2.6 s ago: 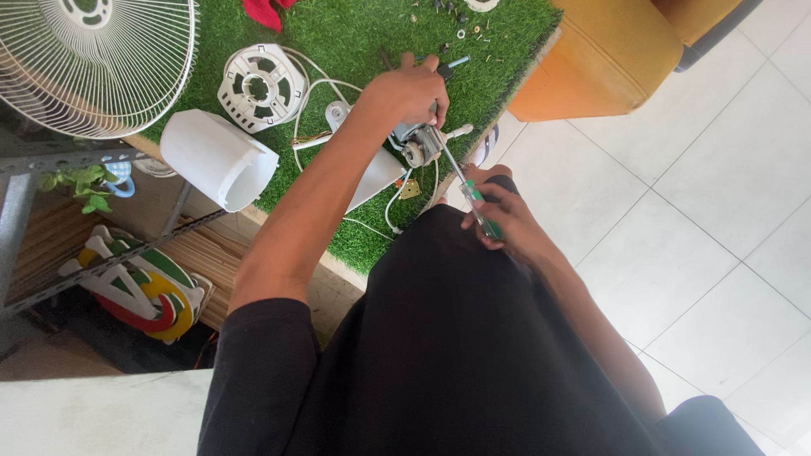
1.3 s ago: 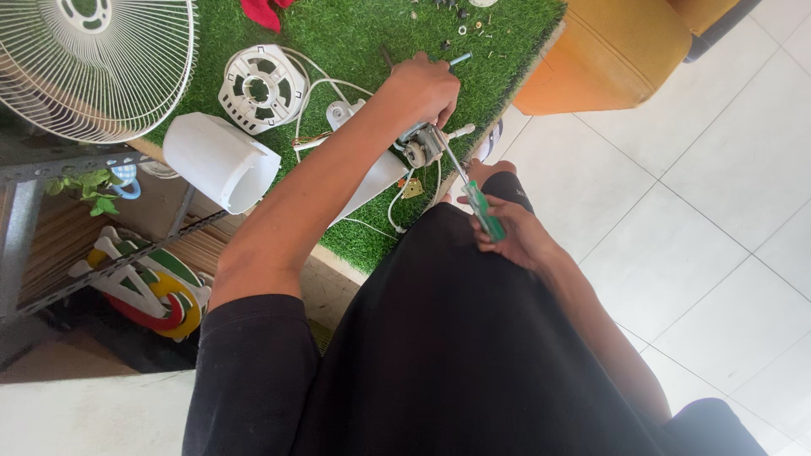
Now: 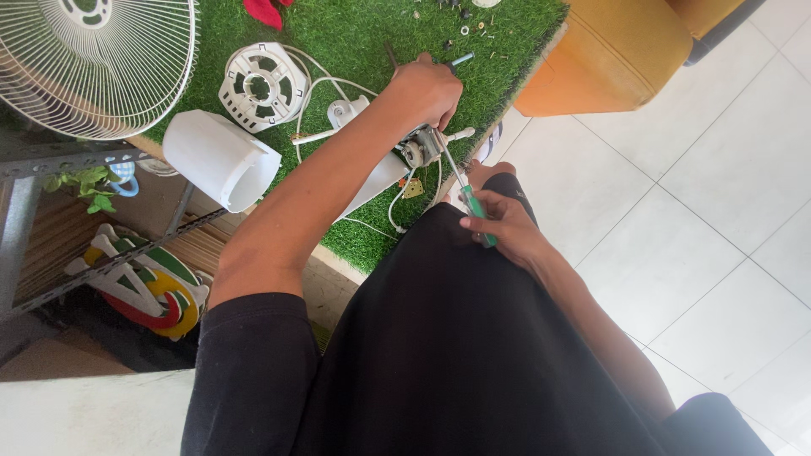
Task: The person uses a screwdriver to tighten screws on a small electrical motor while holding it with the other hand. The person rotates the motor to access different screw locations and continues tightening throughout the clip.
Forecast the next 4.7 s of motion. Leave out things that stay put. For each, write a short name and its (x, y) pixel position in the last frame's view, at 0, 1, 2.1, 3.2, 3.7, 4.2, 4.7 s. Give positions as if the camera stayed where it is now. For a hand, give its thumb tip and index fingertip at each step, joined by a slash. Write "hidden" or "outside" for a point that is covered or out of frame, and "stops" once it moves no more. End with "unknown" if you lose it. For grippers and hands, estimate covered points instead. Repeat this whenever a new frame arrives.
green-handled screwdriver: (466, 190) (459, 194) (488, 194) (453, 112) (451, 122) stops
grey metal fan motor: (419, 130) (422, 121) (415, 117) (401, 116) stops
left hand: (426, 125)/(437, 127) (429, 104)/(439, 101) (432, 122)/(442, 119) (384, 160)/(389, 147) (425, 168)/(398, 114) stops
right hand: (464, 219)/(461, 197) (459, 213)/(459, 203) (477, 214)/(474, 204) (426, 132)/(432, 134) (430, 131)/(430, 137) (428, 135)/(429, 137) (423, 135)/(429, 134)

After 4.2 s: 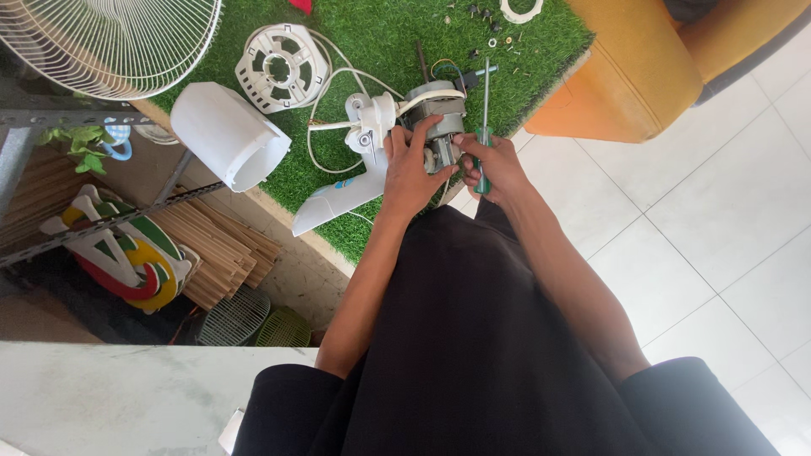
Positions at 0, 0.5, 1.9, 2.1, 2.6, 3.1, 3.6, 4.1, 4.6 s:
green-handled screwdriver: (485, 129) (485, 129) (483, 127) (530, 98) (569, 46) (506, 187) (491, 194) (509, 189) (496, 188)
grey metal fan motor: (436, 119) (435, 120) (434, 120) (433, 120) (430, 119) (438, 120) (442, 126) (440, 119) (421, 78)
left hand: (455, 173)/(440, 117) (455, 173)/(439, 117) (451, 173)/(437, 118) (452, 174)/(436, 119) (450, 174)/(434, 120) (451, 177)/(441, 119) (457, 181)/(438, 109) (454, 168)/(435, 109) (405, 82)/(391, 53)
right hand: (461, 141)/(460, 143) (455, 141)/(459, 140) (454, 147)/(458, 150) (497, 118)/(497, 119) (548, 70)/(546, 64) (501, 204)/(491, 200) (492, 199)/(475, 195) (505, 204)/(494, 189) (497, 211)/(484, 187)

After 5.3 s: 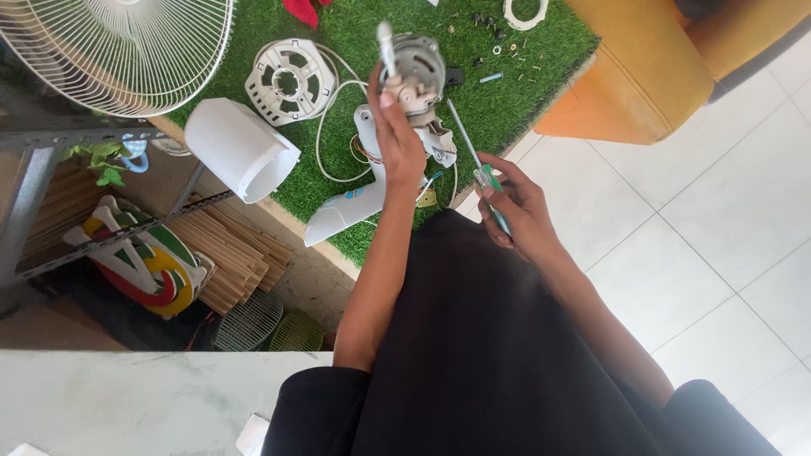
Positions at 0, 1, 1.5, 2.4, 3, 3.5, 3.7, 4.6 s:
green-handled screwdriver: (483, 171) (471, 178) (470, 177) (456, 184) (467, 185) (465, 181) (472, 181) (447, 199)
grey metal fan motor: (412, 76) (415, 89) (417, 88) (415, 99) (428, 100) stops
left hand: (385, 99)/(381, 67) (386, 123)/(379, 94) (392, 122)/(382, 93) (417, 109)/(372, 85) (444, 100)/(421, 56) (438, 102)/(418, 60) stops
right hand: (484, 191)/(475, 158) (481, 197)/(469, 169) (479, 194)/(467, 167) (470, 196)/(456, 184) (480, 196)/(464, 183) (468, 213)/(470, 175) (492, 192)/(467, 179) (447, 192)/(430, 190)

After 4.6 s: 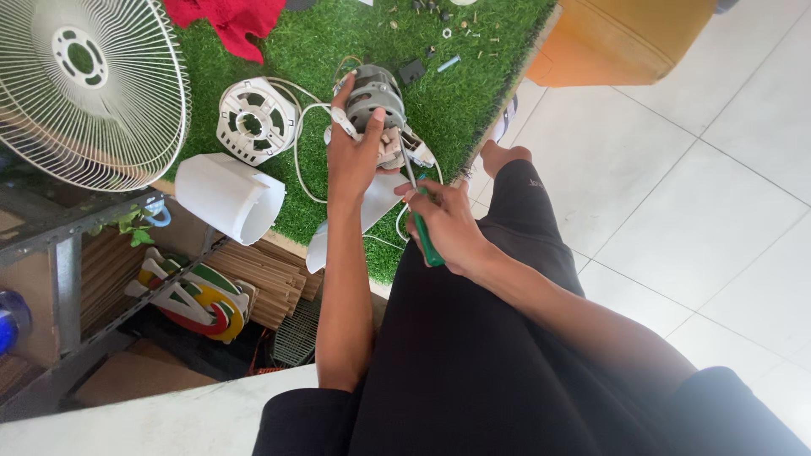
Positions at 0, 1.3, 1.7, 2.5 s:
green-handled screwdriver: (416, 203) (439, 175) (418, 176) (408, 163)
grey metal fan motor: (376, 109) (356, 108) stops
left hand: (383, 109)/(352, 72) (336, 134)/(325, 113) (346, 129)/(328, 113) (351, 127)/(331, 113)
right hand: (412, 197)/(399, 196) (442, 186)/(422, 162) (422, 198)/(415, 159) (412, 178)/(403, 149)

